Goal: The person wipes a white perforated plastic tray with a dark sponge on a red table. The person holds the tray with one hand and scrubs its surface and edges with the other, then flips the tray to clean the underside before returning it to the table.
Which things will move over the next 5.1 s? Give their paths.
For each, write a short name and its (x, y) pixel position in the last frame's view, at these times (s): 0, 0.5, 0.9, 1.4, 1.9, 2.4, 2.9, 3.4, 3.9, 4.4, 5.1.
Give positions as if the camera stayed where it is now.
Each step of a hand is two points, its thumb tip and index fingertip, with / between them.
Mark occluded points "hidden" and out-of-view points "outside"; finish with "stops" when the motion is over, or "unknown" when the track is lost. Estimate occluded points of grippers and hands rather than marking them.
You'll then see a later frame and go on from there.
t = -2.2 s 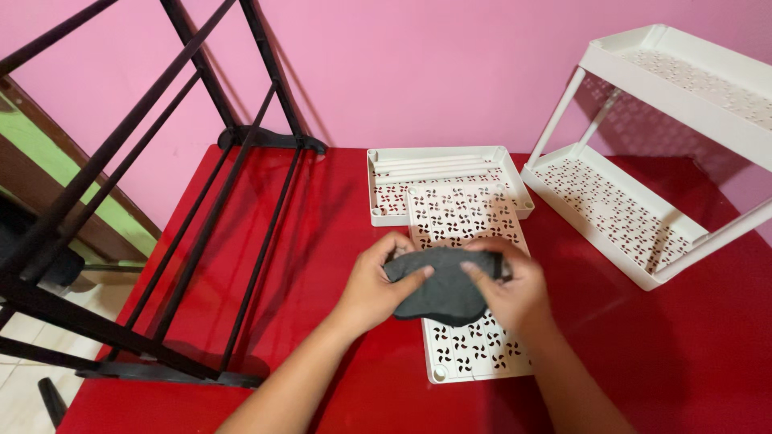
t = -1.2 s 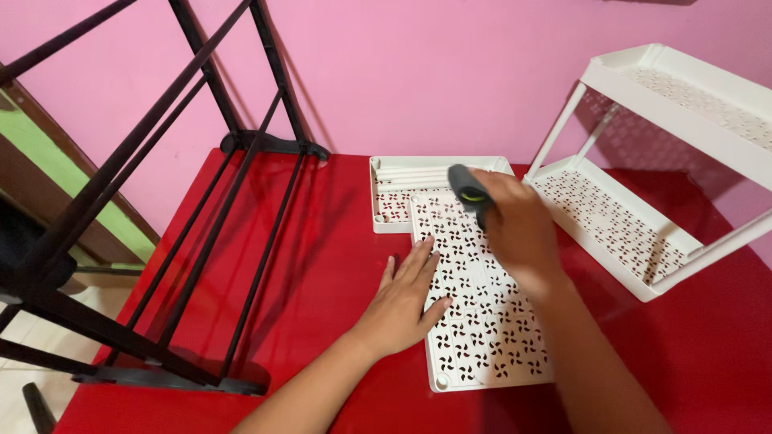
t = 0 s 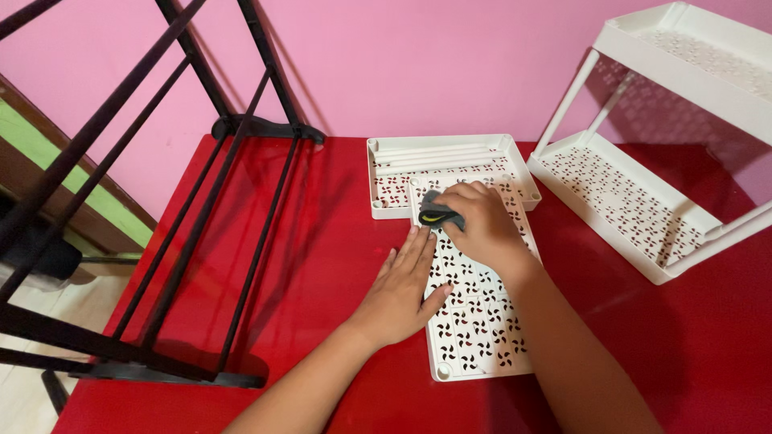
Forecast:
dark gray sponge: (439, 212) (438, 216) (435, 208) (438, 214) (445, 216) (437, 230) (439, 247) (439, 189) (436, 200) (440, 217) (440, 240)
left hand: (450, 286)/(429, 235) (450, 286)/(429, 235) (450, 287)/(416, 227) (451, 289)/(414, 229) stops
right hand: (448, 224)/(436, 203) (447, 224)/(438, 211) (449, 219)/(432, 201) (448, 223)/(432, 206) (451, 219)/(447, 212) (444, 235)/(437, 226) (444, 250)/(441, 243) (445, 200)/(443, 175) (453, 217)/(435, 191) (444, 229)/(433, 215) (441, 249)/(436, 240)

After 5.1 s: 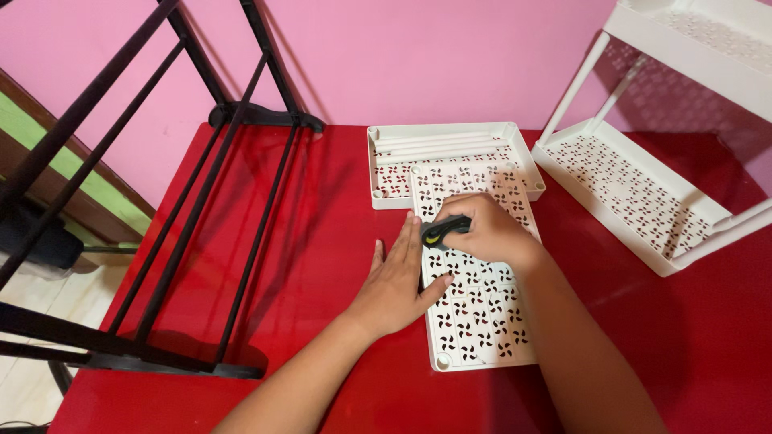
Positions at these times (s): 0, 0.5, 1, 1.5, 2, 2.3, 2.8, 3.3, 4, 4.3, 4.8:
dark gray sponge: (443, 230) (452, 250) (447, 278) (456, 291) (462, 295) (463, 282) (466, 288) (463, 302) (467, 303) (472, 327) (479, 333)
left hand: (450, 278)/(411, 217) (450, 281)/(412, 216) (449, 319)/(416, 217) (445, 321)/(421, 218) (441, 330)/(423, 219) (443, 336)/(428, 224) (442, 335)/(426, 225) (435, 327)/(425, 223) (441, 327)/(421, 218) stops
right hand: (443, 240)/(438, 231) (476, 272)/(442, 243) (472, 293)/(439, 272) (486, 304)/(447, 283) (481, 309)/(450, 285) (473, 305)/(459, 279) (483, 303)/(463, 281) (472, 321)/(445, 288) (485, 312)/(455, 295) (477, 337)/(458, 325) (479, 348)/(463, 331)

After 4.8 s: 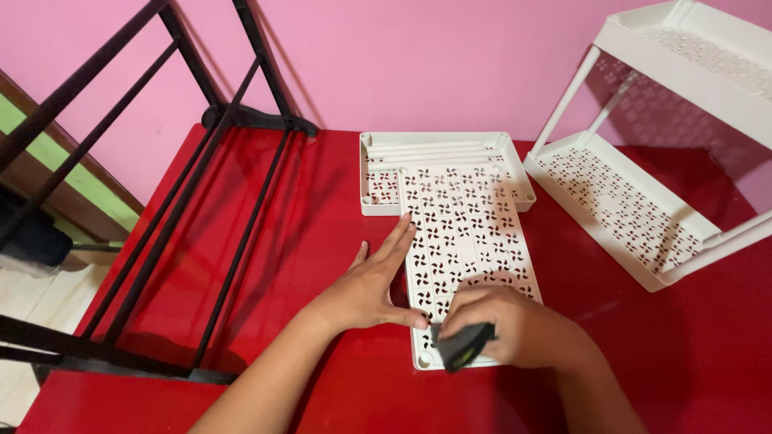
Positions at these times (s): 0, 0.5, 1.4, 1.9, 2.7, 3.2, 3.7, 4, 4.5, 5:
dark gray sponge: (462, 344) (477, 331) (471, 345) (462, 354) (472, 297) (473, 291) (476, 286) (457, 311) (479, 301) (461, 322)
right hand: (462, 358)/(446, 340) (476, 343)/(460, 333) (477, 363)/(458, 347) (462, 367)/(449, 353) (473, 308)/(457, 290) (471, 303)/(459, 282) (484, 301)/(467, 274) (469, 332)/(446, 302) (483, 318)/(463, 294) (462, 340)/(449, 315)

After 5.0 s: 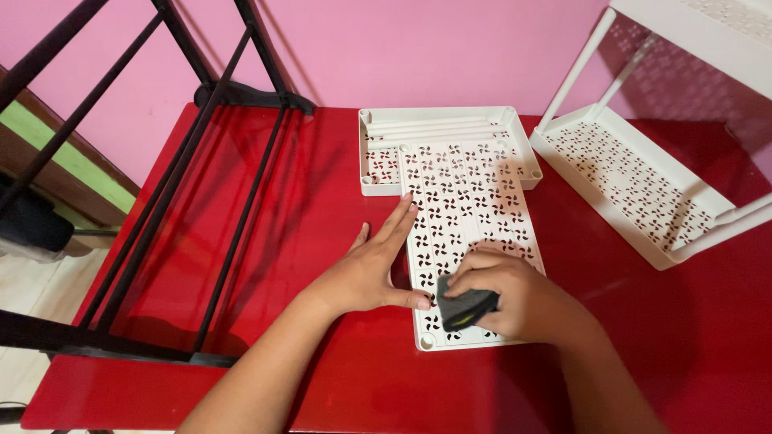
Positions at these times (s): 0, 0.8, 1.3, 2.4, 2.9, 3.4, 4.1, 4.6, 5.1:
dark gray sponge: (464, 305) (465, 274) (475, 293) (471, 290) (471, 307) (452, 287) (473, 254) (483, 264) (481, 268)
right hand: (465, 323)/(451, 298) (471, 291)/(461, 263) (470, 308)/(469, 297) (465, 302)/(465, 293) (465, 326)/(462, 310) (446, 326)/(437, 281) (471, 272)/(461, 247) (484, 280)/(471, 259) (480, 274)/(471, 263)

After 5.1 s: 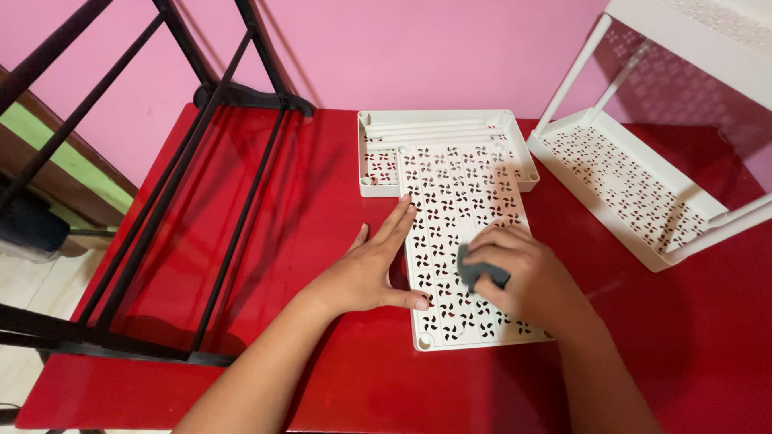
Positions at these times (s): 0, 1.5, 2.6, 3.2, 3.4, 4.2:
dark gray sponge: (479, 270) (461, 255) (433, 264) (468, 245) (441, 258) (445, 246)
right hand: (478, 275)/(469, 265) (463, 265)/(453, 246) (440, 290)/(429, 263) (476, 263)/(458, 239) (454, 278)/(433, 260) (450, 269)/(439, 244)

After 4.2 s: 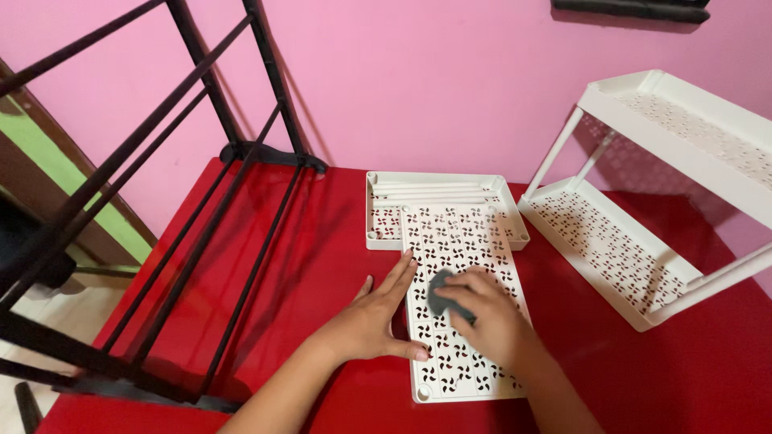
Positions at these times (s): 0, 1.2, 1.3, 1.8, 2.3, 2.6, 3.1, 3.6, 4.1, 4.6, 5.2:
dark gray sponge: (446, 295) (456, 258) (451, 269) (457, 257) (445, 227) (451, 213) (458, 222) (457, 228) (456, 227) (470, 257) (471, 269)
right hand: (451, 318)/(441, 293) (467, 272)/(450, 261) (463, 282)/(446, 273) (465, 267)/(448, 260) (447, 233)/(439, 220) (459, 224)/(447, 209) (462, 221)/(455, 217) (463, 225)/(456, 224) (457, 227)/(452, 219) (477, 270)/(460, 261) (474, 280)/(465, 256)

